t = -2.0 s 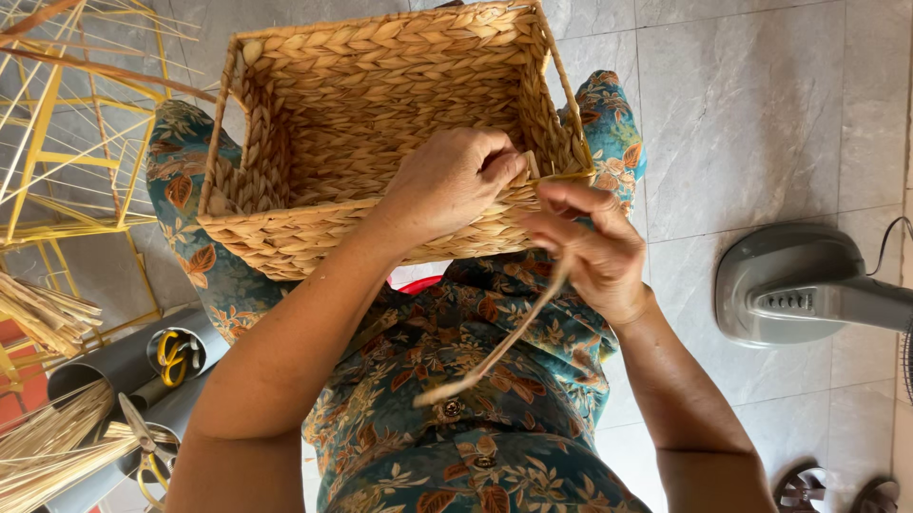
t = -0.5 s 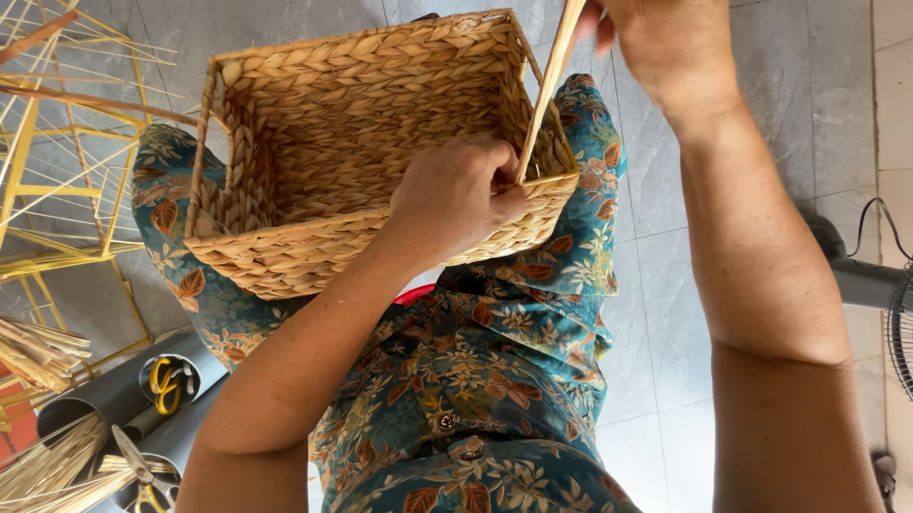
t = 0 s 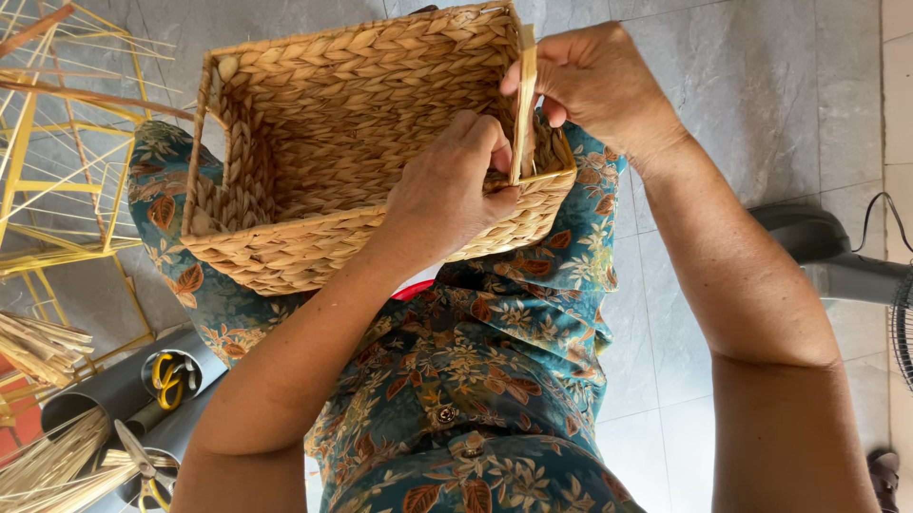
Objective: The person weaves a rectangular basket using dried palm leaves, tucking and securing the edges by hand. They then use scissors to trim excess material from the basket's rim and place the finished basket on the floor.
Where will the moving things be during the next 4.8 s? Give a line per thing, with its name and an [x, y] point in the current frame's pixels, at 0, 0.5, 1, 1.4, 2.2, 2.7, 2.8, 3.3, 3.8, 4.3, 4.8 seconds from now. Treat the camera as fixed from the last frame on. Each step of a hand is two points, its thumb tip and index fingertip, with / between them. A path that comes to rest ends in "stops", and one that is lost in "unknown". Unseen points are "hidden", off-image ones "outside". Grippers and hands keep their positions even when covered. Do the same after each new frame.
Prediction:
dried palm leaf strip: [526, 78] [519, 105] [667, 322] [487, 294] [519, 61] [550, 54] [551, 60] [514, 91] [514, 114] [668, 238] [725, 178]
left hand: [515, 195]/[494, 170] [513, 172]/[497, 169] [519, 168]/[500, 174] [517, 168]/[498, 170] [514, 189]/[503, 176] [515, 191]/[498, 183] [519, 194]/[503, 181] [517, 198]/[498, 164] [520, 172]/[502, 170] stops
right hand: [519, 70]/[512, 84] [560, 157]/[554, 134] [615, 270]/[620, 254] [537, 228]/[531, 217] outside outside [565, 23]/[548, 27] [506, 80]/[500, 93] [570, 116]/[547, 91] [740, 247]/[754, 227] [621, 203]/[603, 198]

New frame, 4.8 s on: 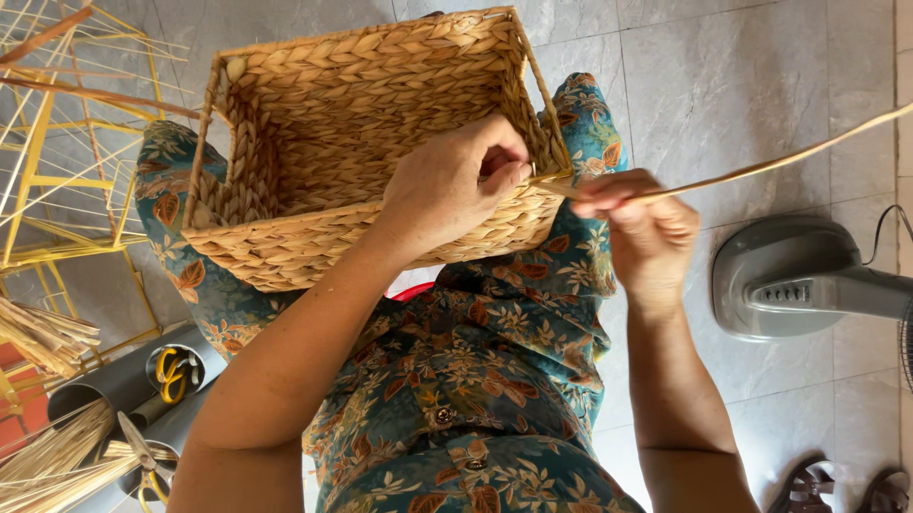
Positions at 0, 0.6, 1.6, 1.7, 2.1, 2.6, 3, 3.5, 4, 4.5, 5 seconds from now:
dried palm leaf strip: [728, 177] [606, 71] [565, 97] [555, 102] [551, 111] [542, 107] [534, 119] [598, 279] [734, 217] [554, 183] [571, 101]
left hand: [526, 170]/[514, 163] [525, 199]/[525, 184] [545, 203]/[521, 189] [543, 202]/[521, 185] [540, 204]/[528, 177] [535, 182]/[522, 178] [531, 179]/[531, 181] [529, 172]/[516, 181] [535, 179]/[525, 164] [527, 197]/[528, 190] [542, 199]/[528, 180]
right hand: [623, 202]/[605, 197] [586, 79]/[576, 83] [564, 61]/[550, 70] [555, 75]/[543, 80] [540, 114]/[535, 118] [543, 96]/[529, 109] [573, 185]/[578, 163] [653, 342]/[662, 344] [618, 211]/[603, 208] [579, 169]/[569, 174] [590, 52]/[582, 31]

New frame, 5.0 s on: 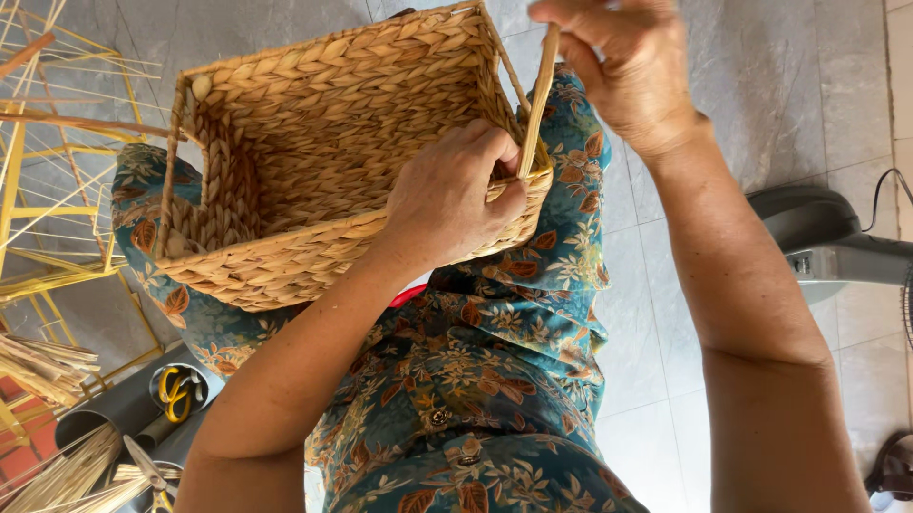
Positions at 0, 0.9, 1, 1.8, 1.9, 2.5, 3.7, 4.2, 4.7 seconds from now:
dried palm leaf strip: [544, 83] [525, 116] [532, 120] [579, 249] [570, 273] [643, 57] [551, 103] [553, 128] [552, 111]
left hand: [523, 186]/[506, 167] [526, 185]/[506, 157] [527, 169]/[512, 158] [530, 161]/[502, 170] [530, 161]/[503, 170] [523, 179]/[516, 172] [522, 184]/[510, 156] [539, 202]/[523, 158] [521, 191]/[509, 166]
right hand: [559, 30]/[548, 8] [513, 103]/[505, 105] [531, 117]/[519, 116] [580, 239]/[582, 201] [547, 233]/[543, 210] [605, 61]/[596, 78] [520, 84]/[512, 89] [521, 120]/[509, 123] [525, 88]/[513, 99]

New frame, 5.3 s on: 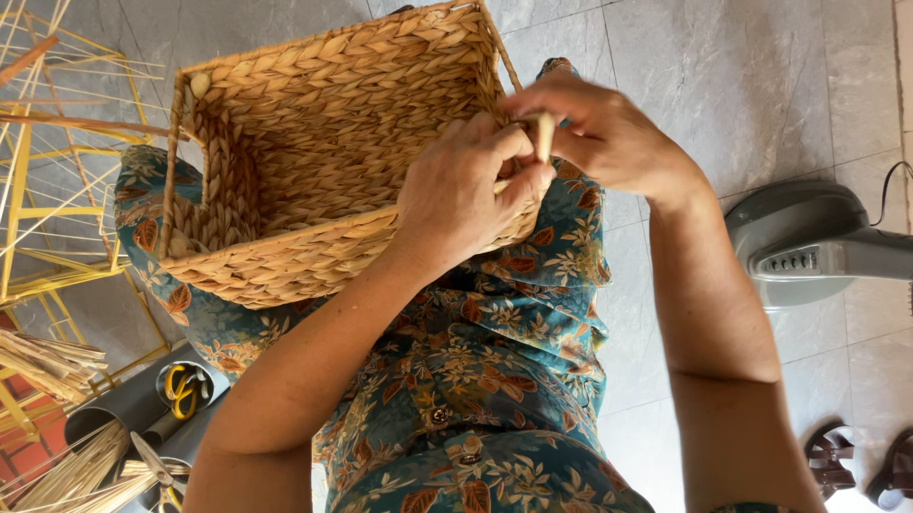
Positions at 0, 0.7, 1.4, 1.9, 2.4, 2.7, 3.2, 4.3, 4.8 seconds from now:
rectangular woven basket: [351, 152] [340, 156] [342, 151] [349, 155] [337, 178] [323, 237] [329, 213] [316, 210] [320, 199]
dried palm leaf strip: [544, 135] [599, 212] [645, 218] [557, 64] [518, 71] [523, 209] [395, 278] [279, 293] [279, 283]
left hand: [554, 174]/[521, 164] [542, 166]/[510, 156] [526, 156]/[509, 154] [526, 185]/[517, 179] [480, 225]/[457, 218] [387, 399]/[303, 354] [313, 359]/[300, 345] [305, 322]/[280, 317] [316, 315]/[278, 310]
right hand: [532, 142]/[517, 107] [636, 223]/[648, 215] [666, 220]/[653, 213] [564, 24]/[551, 24] [512, 21]/[497, 44] [562, 177]/[528, 175] [419, 257]/[418, 252] [277, 262]/[264, 260] [290, 283]/[284, 273]

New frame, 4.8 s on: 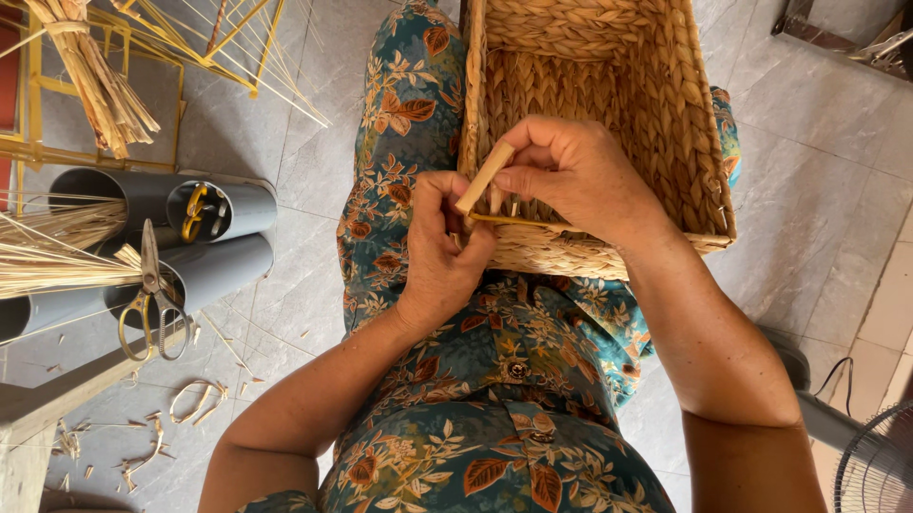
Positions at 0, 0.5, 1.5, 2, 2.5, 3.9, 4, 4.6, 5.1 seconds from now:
rectangular woven basket: [589, 125] [598, 128] [596, 125] [595, 124] [598, 127] [606, 129] [604, 130] [612, 135] [610, 136]
dried palm leaf strip: [488, 172] [506, 193] [523, 192] [495, 258] [504, 305] [511, 190] [514, 184] [518, 187] [532, 209]
left hand: [485, 221]/[466, 194] [471, 223]/[477, 209] [474, 215]/[477, 203] [481, 212]/[475, 204] [486, 226]/[492, 207] [500, 228]/[490, 197] [502, 228]/[489, 203] [503, 247]/[504, 200] [509, 232]/[506, 211]
right hand: [500, 178]/[498, 167] [522, 205]/[507, 196] [491, 235]/[496, 225] [468, 356]/[470, 344] [520, 398]/[528, 394] [526, 164]/[518, 158] [530, 153]/[521, 150] [529, 163]/[520, 160] [561, 217]/[571, 207]

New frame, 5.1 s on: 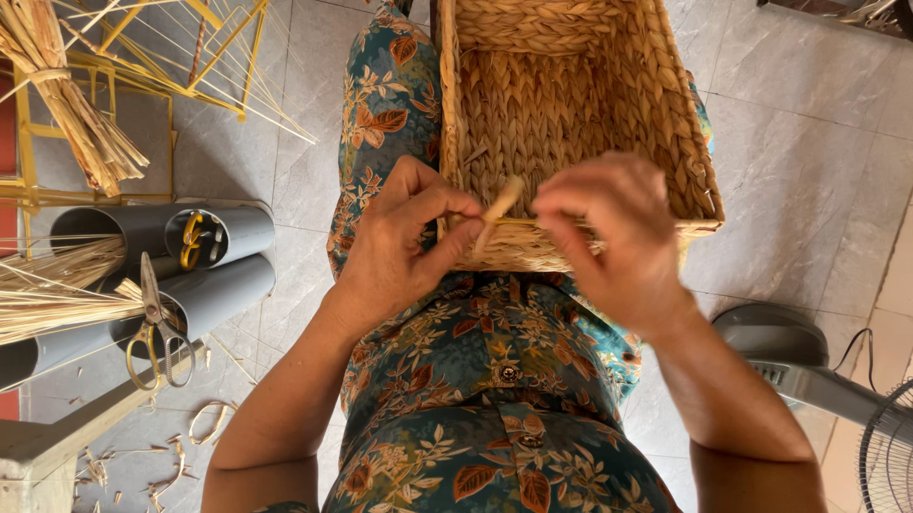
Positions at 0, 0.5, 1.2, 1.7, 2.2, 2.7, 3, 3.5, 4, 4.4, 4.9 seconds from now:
dried palm leaf strip: [501, 204] [502, 266] [497, 139] [504, 180] [500, 194] [500, 218] [494, 206] [530, 258] [483, 278] [508, 159] [493, 204]
left hand: [480, 228]/[475, 208] [469, 211]/[465, 196] [484, 222]/[480, 217] [487, 239]/[487, 215] [489, 235]/[479, 220] [495, 243]/[484, 221] [483, 213]/[479, 215] [487, 228]/[494, 200] [487, 253]/[503, 222] [499, 235]/[491, 215] [494, 246]/[498, 207]
right hand: [529, 209]/[536, 198] [496, 318]/[501, 310] [506, 77]/[509, 52] [515, 151]/[494, 144] [504, 175]/[486, 173] [515, 218]/[509, 208] [521, 254]/[518, 236] [553, 305]/[556, 299] [486, 299]/[485, 294] [515, 116]/[513, 96] [501, 175]/[497, 166]

